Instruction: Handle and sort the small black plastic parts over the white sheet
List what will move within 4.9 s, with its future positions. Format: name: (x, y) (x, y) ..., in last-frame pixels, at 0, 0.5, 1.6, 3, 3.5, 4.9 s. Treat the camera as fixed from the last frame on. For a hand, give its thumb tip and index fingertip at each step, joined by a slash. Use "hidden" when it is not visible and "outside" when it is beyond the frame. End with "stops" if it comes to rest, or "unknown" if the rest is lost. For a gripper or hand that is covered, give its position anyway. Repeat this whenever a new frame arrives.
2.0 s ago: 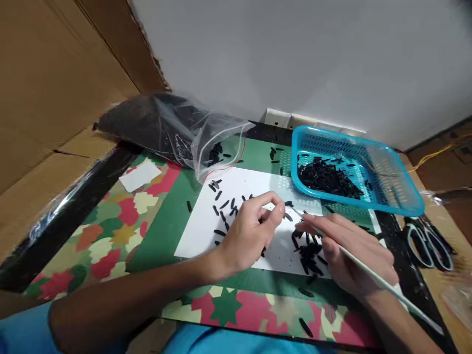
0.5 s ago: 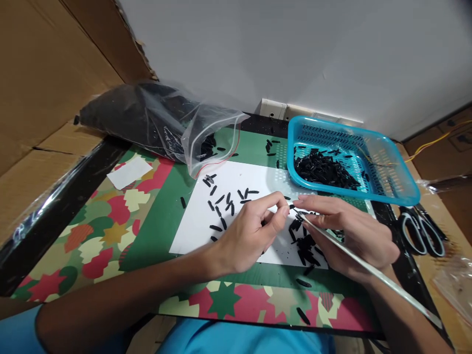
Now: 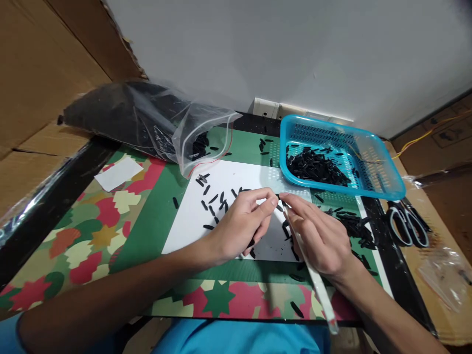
long white craft knife: (307, 264) (355, 240) (361, 244) (329, 257) (325, 236) (349, 224)
small black plastic part: (279, 202) (281, 193) (283, 195) (278, 200) (276, 188) (277, 192)
left hand: (284, 198)/(275, 216) (281, 192)/(274, 212) (286, 204)/(288, 212) (277, 214)/(267, 234) (276, 194)/(276, 207) (277, 200)/(283, 206)
right hand: (289, 223)/(279, 226) (303, 203)/(309, 211) (295, 216)/(305, 221) (289, 218)/(292, 227) (297, 201)/(294, 207) (295, 204)/(297, 207)

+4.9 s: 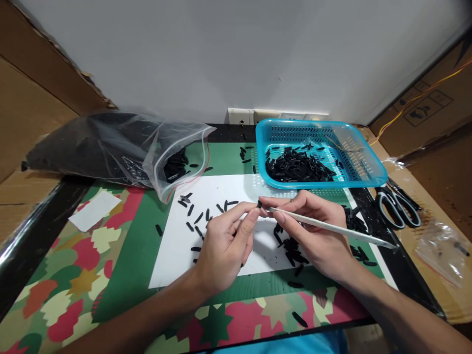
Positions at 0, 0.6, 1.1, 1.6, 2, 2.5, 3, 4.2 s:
long white craft knife: (330, 228) (315, 257) (279, 279) (298, 260) (302, 267) (331, 229) (337, 242) (295, 248)
left hand: (259, 213)/(269, 217) (260, 215)/(264, 235) (260, 212)/(257, 241) (252, 205)/(261, 216) (252, 204)/(257, 216) (261, 212)/(268, 216) (266, 214)/(272, 231) (260, 211)/(271, 215)
right hand: (275, 216)/(279, 218) (272, 225)/(272, 234) (266, 231)/(255, 234) (274, 222)/(265, 225) (276, 221)/(269, 222) (275, 216)/(276, 216) (275, 219)/(284, 227) (277, 216)/(269, 221)

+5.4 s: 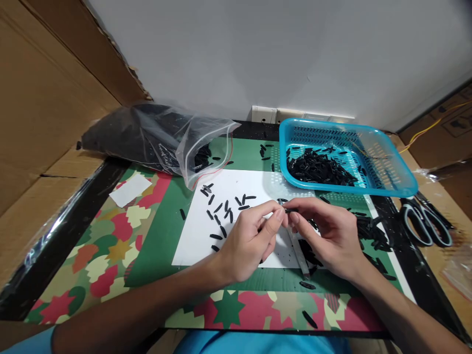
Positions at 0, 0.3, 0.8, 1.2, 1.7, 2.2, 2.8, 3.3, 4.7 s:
left hand: (288, 211)/(285, 230) (287, 209)/(280, 228) (286, 210)/(280, 227) (288, 212)/(281, 227) (288, 216)/(286, 226) (289, 217)/(290, 224) (289, 215)/(284, 218) stops
right hand: (292, 217)/(284, 209) (291, 218)/(286, 205) (292, 214)/(289, 211) (295, 214)/(290, 208) (297, 215)/(291, 216) (295, 213)/(298, 200) (297, 211)/(299, 203) (297, 210)/(297, 206) (299, 218)/(298, 209)

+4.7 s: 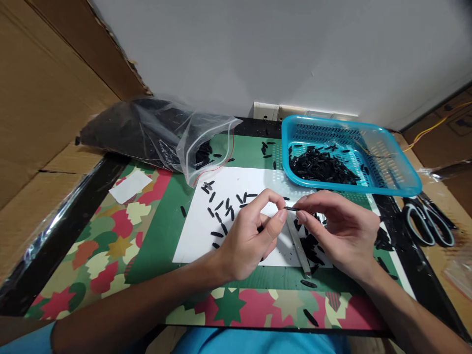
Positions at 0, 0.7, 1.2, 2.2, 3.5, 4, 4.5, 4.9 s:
handful of black plastic parts: hidden (258, 244) hidden hidden hidden hidden (253, 249) (242, 228)
left hand: (293, 214)/(285, 217) (280, 197)/(280, 209) (292, 211)/(287, 224) (294, 216)/(289, 227) (289, 215)/(289, 224) (290, 213)/(288, 224) (277, 190)/(283, 210) (249, 178)/(259, 189)
right hand: (301, 216)/(300, 208) (344, 188)/(355, 174) (300, 220)/(297, 209) (297, 225)/(288, 230) (298, 223)/(290, 226) (300, 219)/(298, 229) (321, 189)/(322, 194) (273, 245)/(274, 239)

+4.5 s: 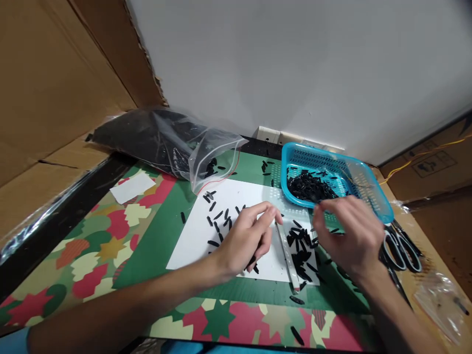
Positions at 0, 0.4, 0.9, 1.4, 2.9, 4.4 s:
small black plastic part: hidden hidden (253, 262) (286, 229) (255, 260) (281, 227)
handful of black plastic parts: (252, 258) (242, 238) (241, 233) (251, 253) (241, 228) (254, 252)
left hand: (279, 206)/(281, 224) (253, 193)/(261, 203) (250, 188)/(258, 200) (290, 215)/(279, 234) (263, 187)/(259, 204) (285, 217)/(277, 233)
right hand: (315, 208)/(316, 213) (270, 257)/(271, 251) (262, 270)/(259, 269) (289, 236)/(288, 239) (268, 256)/(258, 263) (291, 240)/(281, 238)

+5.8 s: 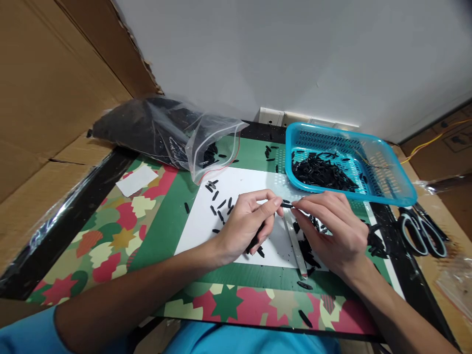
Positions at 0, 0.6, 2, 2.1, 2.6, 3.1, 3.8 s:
small black plastic part: hidden hidden hidden hidden (287, 216) (294, 209) (291, 205)
handful of black plastic parts: (254, 240) (256, 238) (261, 235) (264, 237) (259, 240) (257, 246) (258, 246)
left hand: (285, 197)/(282, 214) (284, 197)/(286, 217) (268, 187)/(291, 201) (276, 192)/(292, 200) (281, 194)/(290, 209) (292, 203)/(287, 219) (289, 202)/(285, 213)
right hand: (298, 209)/(294, 211) (298, 208)/(295, 210) (309, 208)/(306, 200) (289, 226)/(282, 219) (294, 218)/(293, 220) (299, 214)/(299, 211) (296, 209)/(295, 214)

